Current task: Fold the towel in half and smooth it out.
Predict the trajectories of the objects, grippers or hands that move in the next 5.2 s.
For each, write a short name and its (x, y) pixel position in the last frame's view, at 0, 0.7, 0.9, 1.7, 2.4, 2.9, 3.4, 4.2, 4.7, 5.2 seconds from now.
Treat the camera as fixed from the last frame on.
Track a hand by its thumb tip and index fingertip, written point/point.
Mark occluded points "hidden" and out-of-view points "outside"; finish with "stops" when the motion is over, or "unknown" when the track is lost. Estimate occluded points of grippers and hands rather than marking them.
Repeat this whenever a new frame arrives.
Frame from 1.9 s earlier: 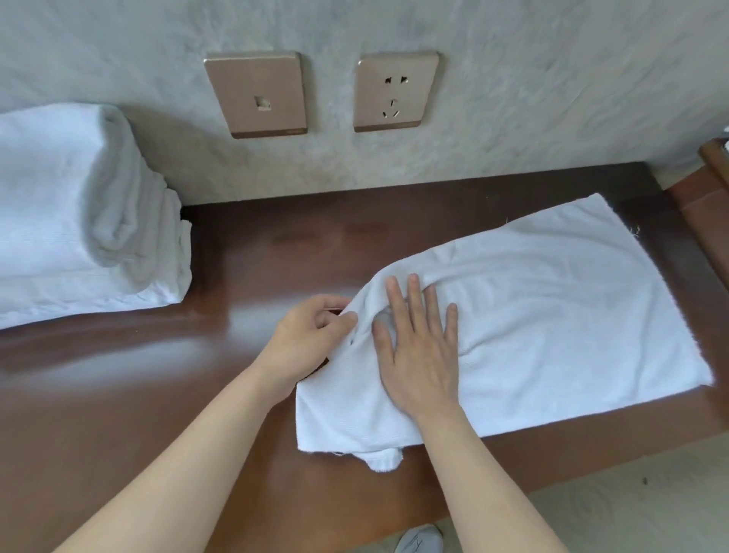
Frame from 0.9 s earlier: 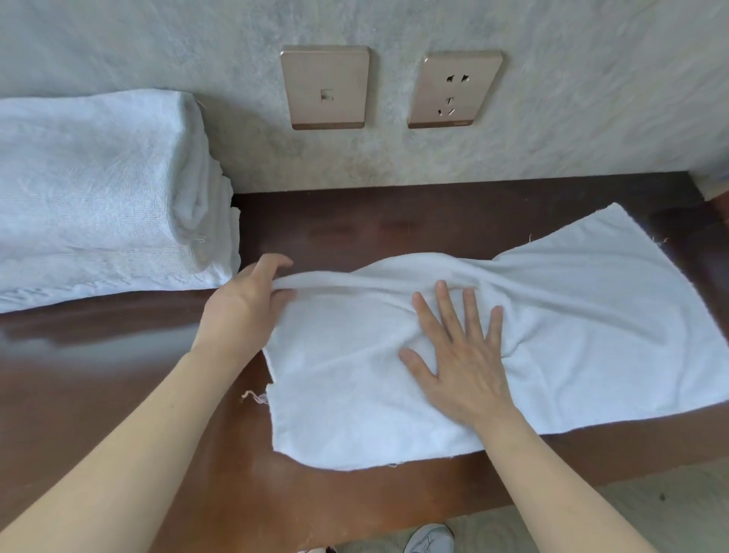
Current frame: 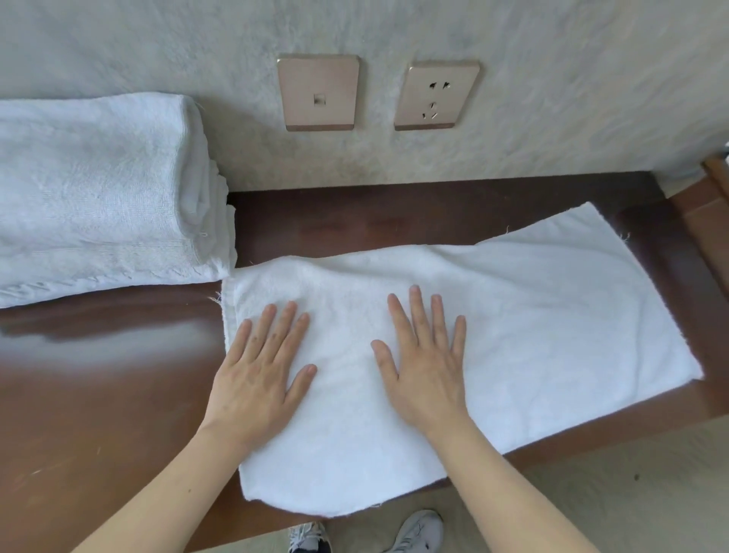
white hand towel: (450, 353) (454, 339) (457, 346) (461, 315) (461, 321) (474, 320) stops
left hand: (309, 366)/(299, 316) (379, 342)/(364, 293) (382, 339)/(365, 290) (354, 329)/(331, 284) (480, 299)/(455, 257) (504, 282)/(483, 247) (526, 283)/(503, 246) (546, 282)/(531, 239) (553, 282)/(537, 238) (555, 283)/(536, 239)
right hand: (382, 341)/(397, 297) (424, 259)/(436, 228) (414, 298)/(424, 263) (389, 304)/(399, 263) (507, 256)/(514, 226) (512, 259)/(513, 228) (544, 246)/(550, 217) (590, 235)/(601, 212) (609, 314)/(618, 283) (591, 303)/(593, 269)

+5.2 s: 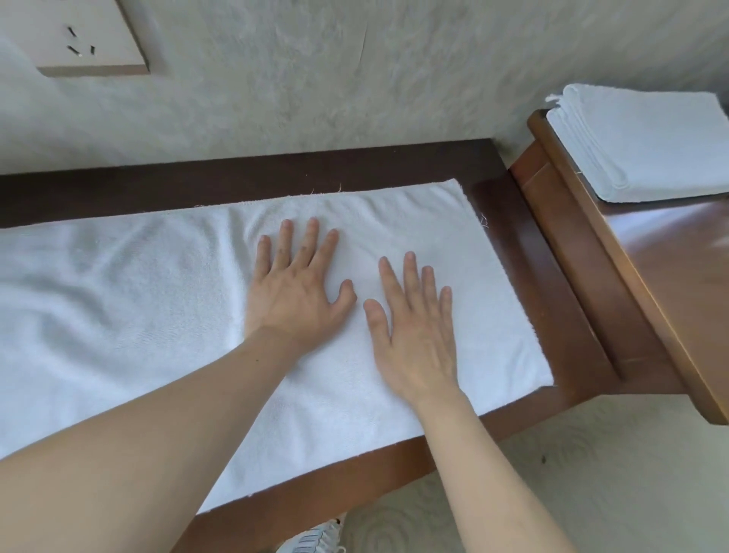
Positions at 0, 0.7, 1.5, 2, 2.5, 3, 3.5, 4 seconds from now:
white hand towel: (205, 348) (205, 348) (205, 348) (205, 348) (205, 348) (205, 348) (181, 352) (227, 346)
left hand: (349, 278)/(330, 224) (320, 262)/(310, 218) (97, 284)/(97, 245) (2, 319)/outside outside outside outside (71, 434)/(70, 362)
right hand: (376, 301)/(391, 256) (321, 263)/(331, 232) (122, 261)/(151, 212) (118, 262)/(149, 208) (121, 264)/(152, 210) stops

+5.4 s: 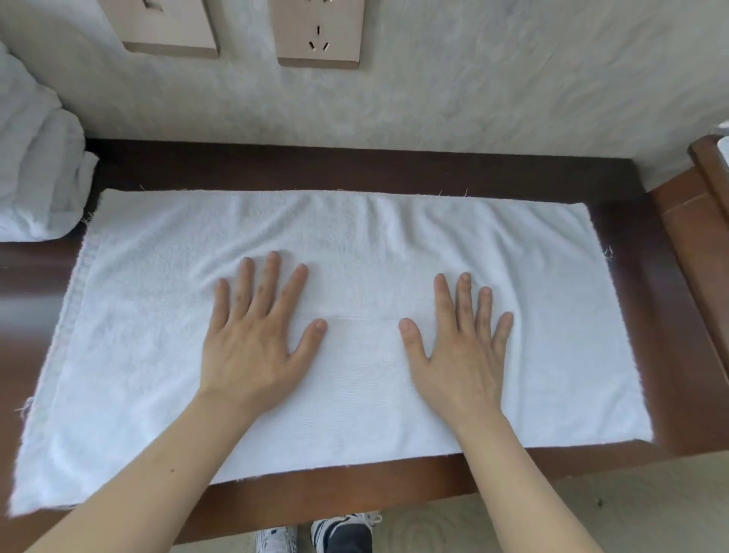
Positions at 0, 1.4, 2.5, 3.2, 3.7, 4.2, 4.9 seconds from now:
left hand: (317, 318)/(297, 265) (231, 224)/(208, 186) (483, 256)/(462, 207) (482, 259)/(460, 211) (418, 250)/(422, 227) (326, 260)/(321, 214) (192, 282)/(172, 224)
right hand: (413, 319)/(449, 273) (504, 239)/(522, 208) (561, 236)/(586, 215) (550, 338)/(573, 303) (507, 343)/(536, 302) (334, 255)/(354, 216) (326, 257)/(356, 216)

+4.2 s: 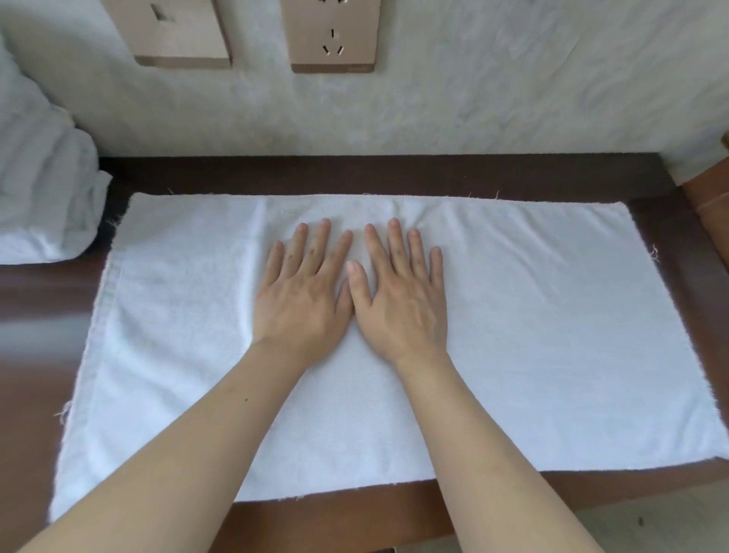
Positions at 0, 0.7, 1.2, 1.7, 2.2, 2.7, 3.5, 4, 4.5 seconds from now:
white hand towel: (387, 336) (387, 336) (387, 336) (387, 336) (387, 336) (387, 336) (492, 303) (412, 304) (376, 317)
left hand: (347, 270)/(339, 223) (210, 298)/(188, 239) (161, 370)/(131, 309) (287, 329)/(266, 265) (351, 307)/(336, 249) (550, 292)/(531, 237) (641, 242)/(624, 236) (600, 242)/(568, 218) (338, 129)/(355, 131)
right hand: (355, 265)/(374, 224) (347, 267)/(375, 223) (287, 328)/(323, 267) (368, 246)/(399, 208) (450, 277)/(476, 240) (661, 329)/(684, 318) (671, 352)/(693, 374) (631, 334)/(616, 347) (403, 285)/(390, 351)

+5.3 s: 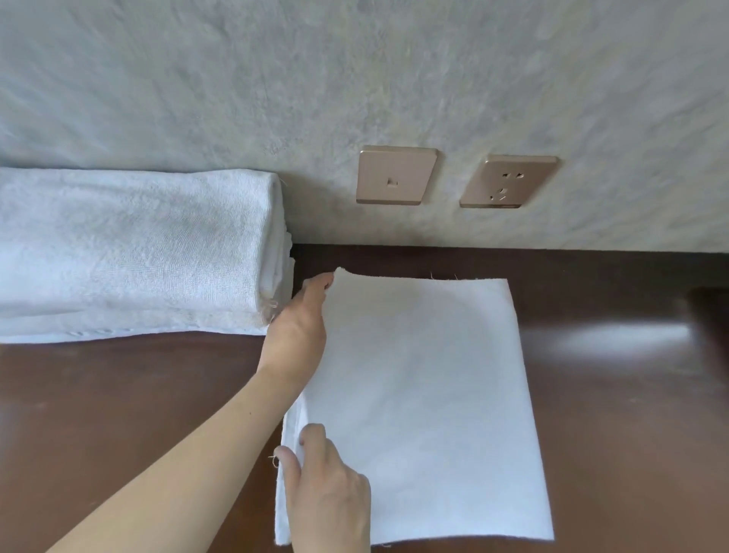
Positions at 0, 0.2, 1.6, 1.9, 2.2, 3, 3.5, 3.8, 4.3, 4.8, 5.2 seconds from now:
white hand towel: (416, 405) (414, 404) (433, 391) (453, 393) (443, 399) (444, 390) (453, 379) (457, 363) (442, 326) (445, 328) (462, 340)
left hand: (311, 313)/(324, 282) (309, 319)/(311, 264) (424, 389)/(401, 339) (447, 356)/(448, 309) (451, 337)/(464, 292) (445, 526)/(438, 511) (403, 539)/(414, 501) (380, 408)/(385, 412) (351, 274)/(344, 286) (364, 318)/(323, 319) (383, 330)/(363, 327)
right hand: (295, 424)/(306, 443) (254, 468)/(294, 453) (438, 320)/(429, 286) (489, 338)/(501, 304) (497, 367)/(528, 343) (474, 524)/(461, 464) (536, 465)/(518, 454) (528, 364)/(536, 375) (498, 279)/(512, 284) (520, 318)/(536, 332) (524, 316)/(534, 320)

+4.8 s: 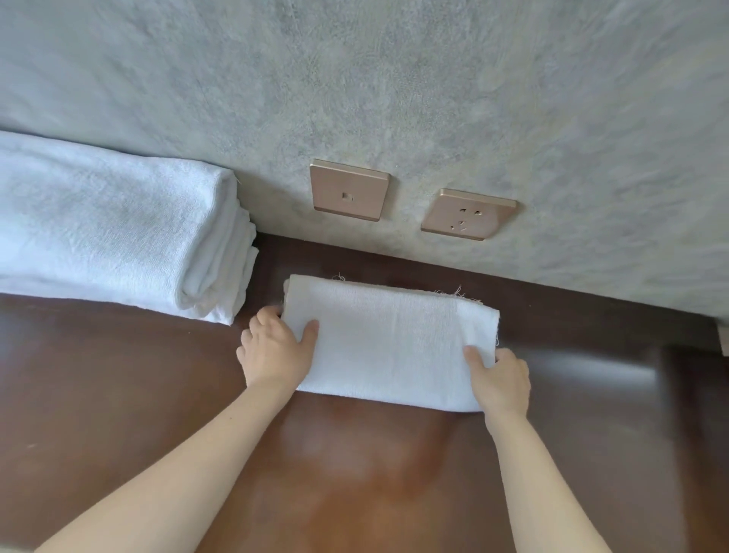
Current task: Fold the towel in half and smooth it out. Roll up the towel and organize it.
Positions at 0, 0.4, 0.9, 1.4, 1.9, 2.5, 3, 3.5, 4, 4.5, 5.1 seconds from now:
white hand towel: (390, 344) (394, 355) (312, 393) (3, 212) (71, 218) (83, 215) (69, 213) (69, 213) (69, 213) (69, 213) hidden
left hand: (312, 321)/(275, 313) (323, 337)/(304, 332) (149, 351)/(110, 333) outside outside outside/(8, 126) outside outside (13, 225)/(84, 155) unknown
right hand: (469, 347)/(484, 362) (467, 348)/(478, 352) (450, 341)/(459, 341) (162, 157)/(186, 172) (206, 207)/(206, 219) (103, 195)/(181, 160) (123, 193)/(197, 159) (148, 205)/(201, 173) (134, 248)/(234, 206) unknown

